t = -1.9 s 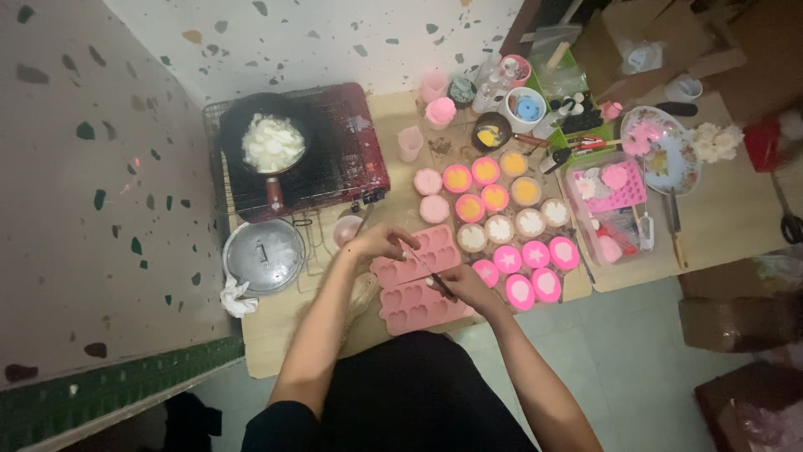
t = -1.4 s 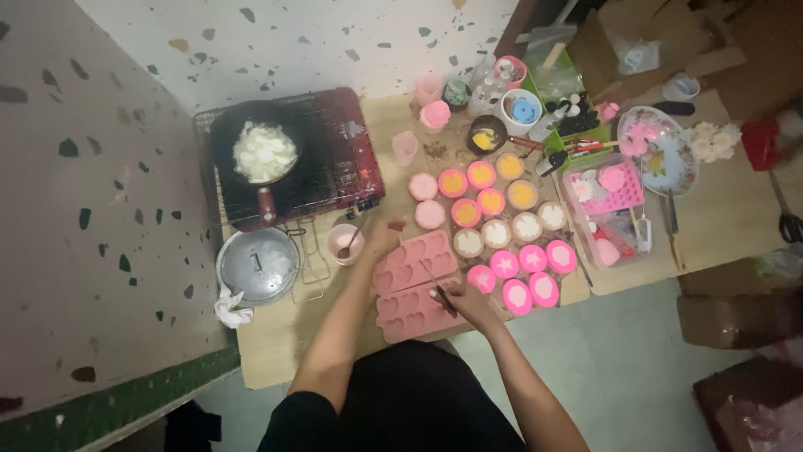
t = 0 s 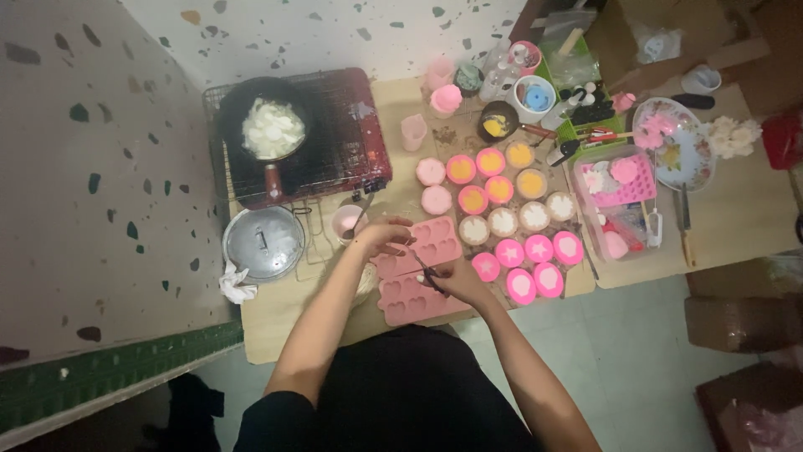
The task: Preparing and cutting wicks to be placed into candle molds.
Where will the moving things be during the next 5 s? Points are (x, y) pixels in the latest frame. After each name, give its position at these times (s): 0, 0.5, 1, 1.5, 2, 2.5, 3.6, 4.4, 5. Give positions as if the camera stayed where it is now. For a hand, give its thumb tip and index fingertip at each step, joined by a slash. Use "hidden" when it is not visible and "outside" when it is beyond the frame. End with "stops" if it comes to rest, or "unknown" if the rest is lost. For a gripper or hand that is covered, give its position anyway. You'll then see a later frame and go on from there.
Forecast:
black-handled scissors: (425, 270) (425, 273) (431, 277) (446, 301) (436, 274) (418, 271) (421, 274) (437, 280) (446, 284)
left hand: (408, 235)/(411, 225) (399, 231)/(409, 228) (392, 253)/(413, 245) (400, 230)/(407, 211) (406, 234)/(405, 209) (404, 236)/(405, 221) (393, 244)/(407, 235) (401, 226)/(410, 220) (399, 238)/(399, 228)
right hand: (422, 280)/(437, 288) (422, 285)/(440, 293) (424, 283)/(442, 293) (440, 302)/(453, 317) (431, 285)/(451, 297) (417, 282)/(426, 285) (416, 282)/(432, 291) (429, 283)/(441, 298) (440, 286)/(452, 303)

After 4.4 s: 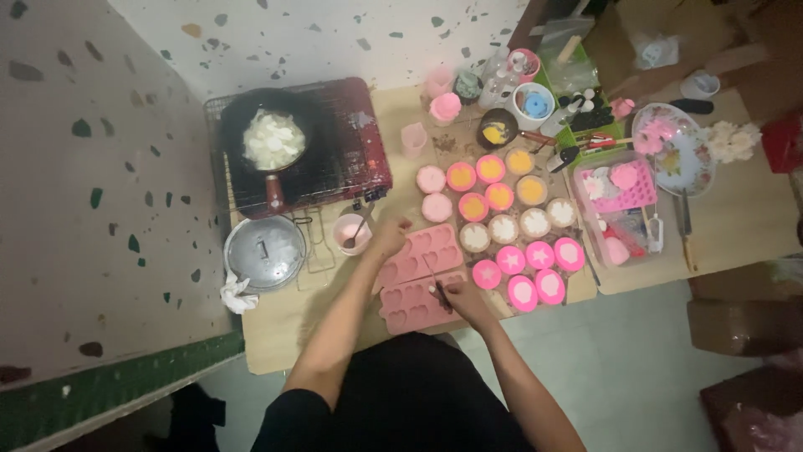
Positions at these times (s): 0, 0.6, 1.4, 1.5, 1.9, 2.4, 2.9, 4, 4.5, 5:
black-handled scissors: (439, 288) (448, 292) (425, 285) (425, 284) (430, 280) (431, 271) (433, 272) (458, 304) (429, 276) (427, 276)
left hand: (403, 233)/(412, 227) (401, 245)/(400, 235) (399, 264)/(400, 262) (400, 264)/(400, 263) (404, 254)/(405, 253) (410, 246)/(411, 246) (411, 245)/(414, 246) (405, 236)/(410, 212) (412, 242)/(393, 208) (413, 243)/(397, 218)
right hand: (431, 290)/(443, 306) (442, 294)/(454, 311) (425, 297)/(442, 302) (424, 296)/(443, 300) (423, 285)/(434, 298) (425, 279)/(434, 288) (427, 281)/(442, 292) (452, 302)/(460, 320) (423, 287)/(440, 293) (420, 285)/(435, 293)

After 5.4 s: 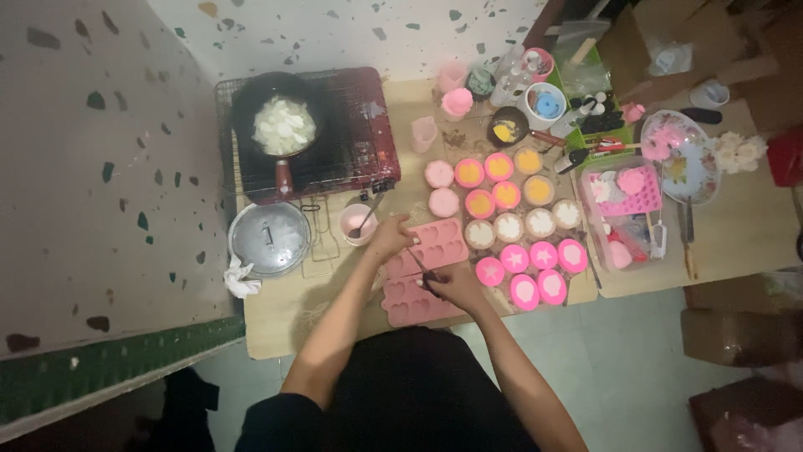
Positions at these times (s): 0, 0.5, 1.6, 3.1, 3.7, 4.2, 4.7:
black-handled scissors: (425, 274) (407, 280) (463, 278) (473, 277) (481, 301) (459, 267) (454, 266)
left hand: (415, 247)/(405, 218) (376, 313)/(352, 280) (401, 264)/(399, 256) (438, 254)/(456, 239) (415, 213)/(417, 197) (440, 230)/(436, 204) (432, 223)/(434, 207)
right hand: (422, 284)/(428, 286) (411, 295)/(428, 299) (460, 296)/(474, 301) (477, 295)/(497, 303) (474, 303)/(487, 318) (458, 284)/(467, 276) (457, 280)/(458, 278)

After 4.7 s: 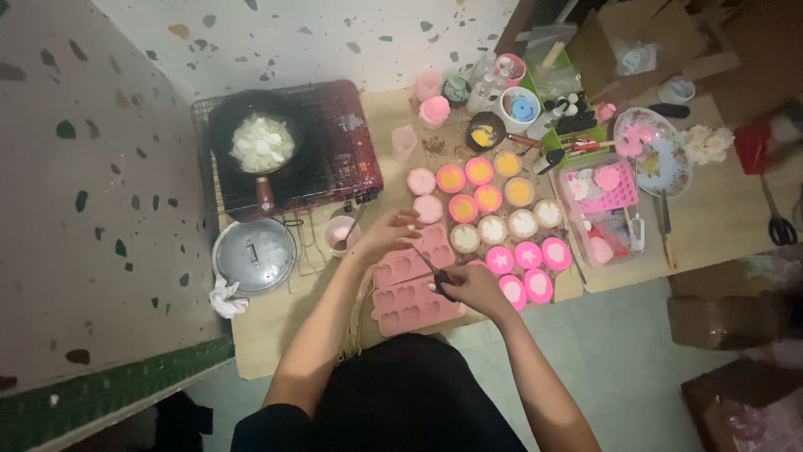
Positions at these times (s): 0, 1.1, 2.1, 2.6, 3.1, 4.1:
black-handled scissors: (437, 272) (450, 300) (439, 272) (439, 272) (439, 274) (447, 286)
left hand: (413, 231)/(415, 214) (408, 222)/(410, 215) (416, 237)/(418, 227) (408, 244)/(418, 234) (406, 256)/(421, 246) (402, 239)/(409, 224)
right hand: (440, 286)/(442, 284) (445, 302)/(458, 316) (435, 286)/(443, 286) (436, 286)/(447, 291) (435, 286)/(445, 291) (443, 288)/(445, 299)

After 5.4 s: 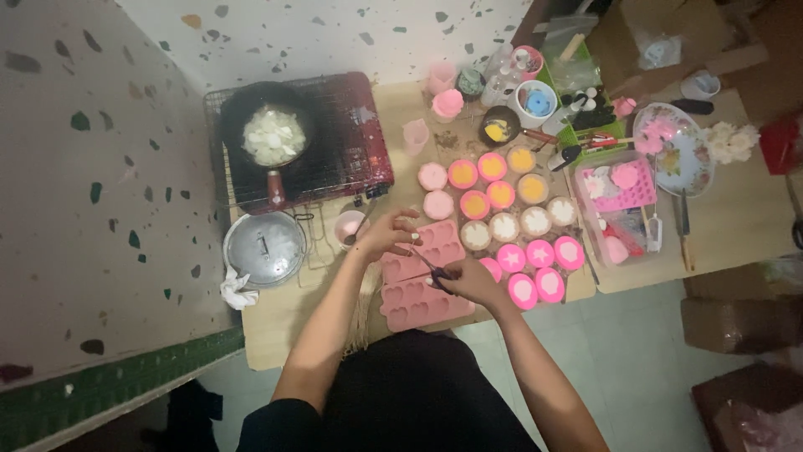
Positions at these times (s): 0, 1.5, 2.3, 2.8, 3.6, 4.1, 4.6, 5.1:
black-handled scissors: (434, 270) (449, 287) (436, 278) (431, 275) (431, 275) stops
left hand: (413, 239)/(417, 216) (407, 228)/(416, 216) (414, 240)/(415, 223) (416, 243)/(420, 229) (415, 240)/(419, 227) (407, 238)/(415, 231) (403, 253)/(420, 243) (412, 254)/(423, 244)
right hand: (432, 283)/(450, 290) (442, 291)/(455, 305) (432, 285)/(447, 292) stops

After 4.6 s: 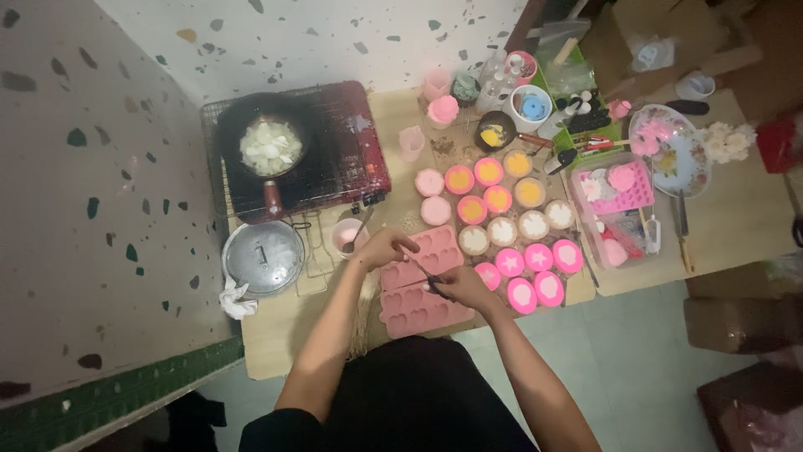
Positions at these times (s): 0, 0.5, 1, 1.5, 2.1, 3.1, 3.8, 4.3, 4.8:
black-handled scissors: (430, 277) (433, 276) (440, 280) (454, 300) (443, 292) (466, 251) (471, 235) (453, 276) (453, 273)
left hand: (400, 258)/(416, 248) (409, 259)/(420, 248) (409, 260)/(422, 248) (397, 228)/(405, 220) (350, 264)/(353, 243) (436, 253)/(445, 209) (432, 249)/(434, 244) (426, 234)/(428, 235) (423, 236)/(427, 236)
right hand: (427, 287)/(443, 296) (431, 286)/(439, 293) (434, 285)/(444, 295) (447, 301)/(456, 316) (438, 302)/(453, 315) (435, 266)/(449, 254) (447, 246)/(459, 242) (448, 287)/(452, 293) (450, 282)/(454, 290)

